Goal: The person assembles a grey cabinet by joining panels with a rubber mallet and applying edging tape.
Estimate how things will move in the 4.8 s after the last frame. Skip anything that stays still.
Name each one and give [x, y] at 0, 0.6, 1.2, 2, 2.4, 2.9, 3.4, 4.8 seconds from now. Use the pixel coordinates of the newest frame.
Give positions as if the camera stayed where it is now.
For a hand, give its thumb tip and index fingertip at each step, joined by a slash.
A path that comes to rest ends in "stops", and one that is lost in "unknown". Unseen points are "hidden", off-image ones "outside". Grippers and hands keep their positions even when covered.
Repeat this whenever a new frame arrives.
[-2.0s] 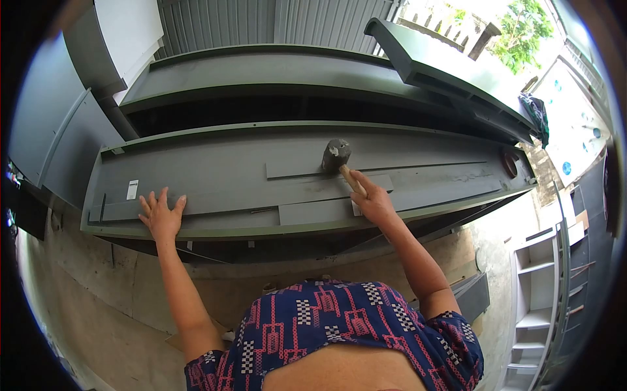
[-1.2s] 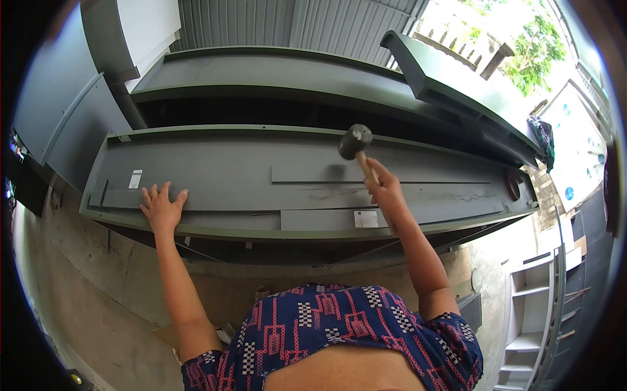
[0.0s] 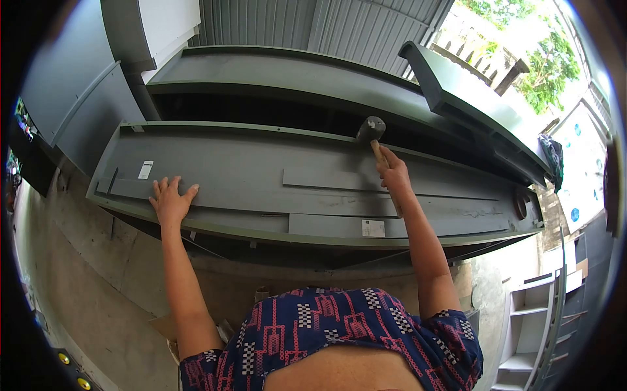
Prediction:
black rubber mallet with wooden handle: [374, 141] [415, 148] [432, 159] [431, 156] [422, 151] [337, 125] [343, 125] [338, 130]
right hand: [378, 167]/[379, 148] [415, 170]/[420, 154] [430, 178]/[434, 164] [430, 177]/[434, 161] [421, 169]/[424, 155] [346, 152]/[347, 132] [353, 148]/[351, 130] [344, 156]/[348, 134]

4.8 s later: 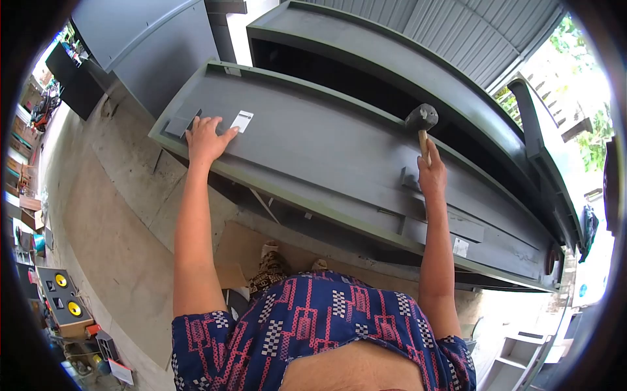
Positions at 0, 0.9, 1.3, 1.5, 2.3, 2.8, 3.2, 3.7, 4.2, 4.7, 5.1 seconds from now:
black rubber mallet with wooden handle: [422, 130] [474, 162] [454, 147] [453, 147] [438, 127] [406, 120] [407, 119] [378, 93] [329, 80] [339, 92] [451, 172]
left hand: [235, 131]/[217, 120] [239, 151]/[219, 122] [256, 156]/[239, 128] [262, 158]/[243, 129] [273, 163]/[249, 132] [278, 161]/[254, 132] [278, 160]/[255, 131] [283, 163]/[256, 122] [290, 163]/[266, 133] [288, 161]/[265, 129] [296, 165]/[273, 130]
right hand: [420, 158]/[430, 138] [468, 185]/[476, 170] [450, 174]/[458, 155] [450, 175]/[457, 158] [437, 159]/[444, 138] [409, 149]/[414, 128] [409, 148]/[415, 126] [386, 126]/[389, 102] [339, 107]/[338, 85] [348, 122]/[349, 98] [448, 208]/[455, 185]

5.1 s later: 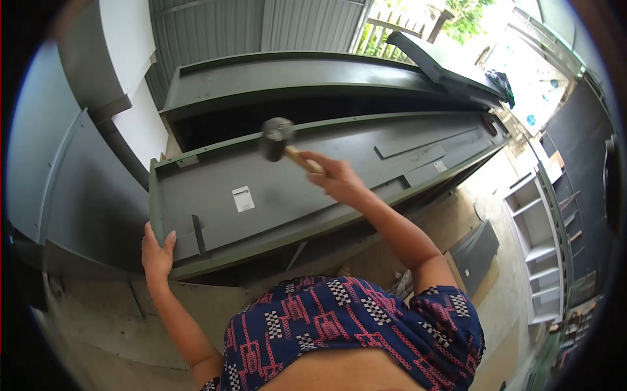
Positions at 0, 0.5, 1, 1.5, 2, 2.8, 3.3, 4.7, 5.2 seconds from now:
black rubber mallet with wooden handle: [288, 149] [411, 165] [391, 175] [390, 177] [442, 176] [452, 177] [450, 179] hidden [403, 192]
left hand: [176, 235]/[149, 219] [190, 256]/[159, 219] [169, 260]/[151, 234] [167, 258]/[147, 233] [145, 240]/[140, 232] [150, 237]/[148, 230] [150, 237]/[148, 229] [164, 236]/[160, 221] [163, 235]/[160, 220]
right hand: [310, 178]/[303, 155] [418, 190]/[419, 172] [400, 199]/[400, 182] [400, 202]/[400, 185] [439, 199]/[445, 187] [450, 196]/[455, 185] [447, 197]/[453, 186] unknown

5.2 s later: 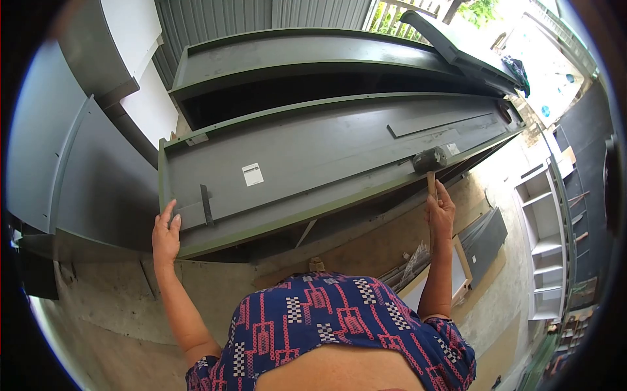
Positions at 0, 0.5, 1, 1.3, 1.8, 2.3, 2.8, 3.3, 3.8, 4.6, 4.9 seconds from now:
black rubber mallet with wooden handle: [430, 172] [394, 175] [348, 195] [344, 194] [348, 192] [354, 186] [292, 198] [285, 202] [285, 202] [212, 224] [213, 222]
left hand: [177, 216]/[173, 200] [179, 216]/[175, 200] [188, 209]/[183, 194] [193, 206]/[187, 191] [204, 200]/[199, 186] [211, 196]/[199, 177] [215, 191]/[201, 178] unknown
right hand: [429, 196]/[436, 181] [398, 209]/[404, 186] [357, 228]/[361, 204] [356, 225]/[358, 202] [357, 221]/[360, 199] [361, 215]/[365, 194] [310, 227]/[307, 203] [306, 230]/[303, 206] [304, 233]/[302, 209] [242, 247]/[229, 223] [242, 244]/[230, 221]

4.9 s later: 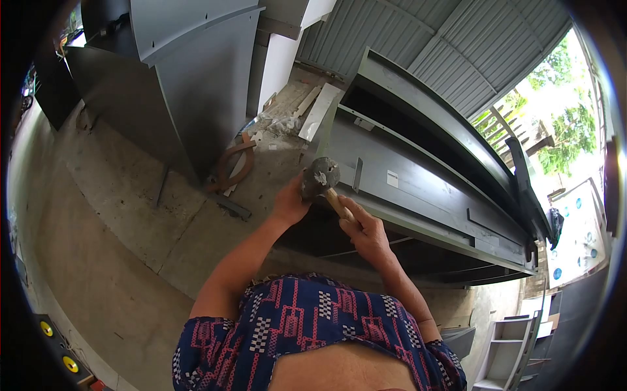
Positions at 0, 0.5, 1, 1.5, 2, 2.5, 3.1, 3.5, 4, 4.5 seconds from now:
black rubber mallet with wooden handle: [327, 189] [325, 188] [334, 168] [343, 128] [342, 132] [328, 137] [336, 136] [217, 48] [153, 48] [144, 52]
left hand: [307, 201]/[304, 170] [306, 201]/[302, 168] [308, 202]/[305, 168] [310, 206]/[306, 170] [306, 209]/[303, 172] [295, 221]/[288, 182] [221, 255]/[212, 236] [154, 193]/[149, 175] [133, 113]/[115, 90] [147, 77]/[122, 57]
right hand: [341, 224]/[343, 198] [340, 224]/[342, 198] [352, 204]/[352, 178] [360, 156]/[358, 136] [359, 160]/[355, 139] [349, 168]/[346, 144] [357, 165]/[353, 142] [231, 76]/[236, 55] [160, 69]/[165, 52] [155, 66]/[157, 54]

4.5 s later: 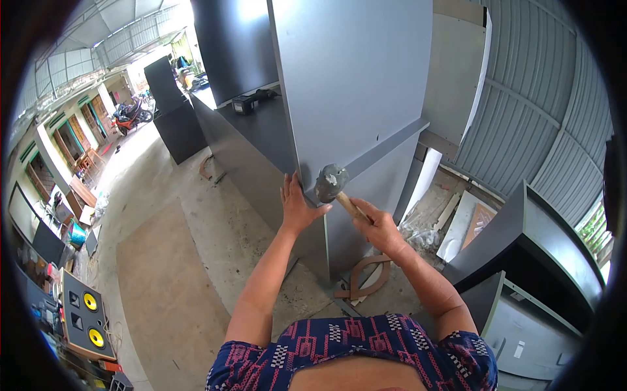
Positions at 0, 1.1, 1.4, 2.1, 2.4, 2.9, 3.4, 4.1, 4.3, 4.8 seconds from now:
black rubber mallet with wooden handle: [338, 193] [359, 164] [378, 162] [373, 164] [383, 157] [405, 143] [405, 141] [430, 123] stops
left hand: [328, 208]/[295, 172] [327, 208]/[299, 178] [327, 206]/[299, 179] [323, 207]/[297, 178] [319, 208]/[296, 177] [321, 209]/[295, 178] [320, 209]/[294, 178] [318, 213]/[290, 181] [319, 215]/[291, 185] [323, 211]/[300, 183]
right hand: [355, 222]/[354, 200] [370, 192]/[372, 175] [385, 186]/[388, 171] [383, 189]/[384, 172] [390, 182]/[392, 168] [408, 163]/[411, 152] [407, 161]/[410, 151] [429, 135]/[433, 129] stops

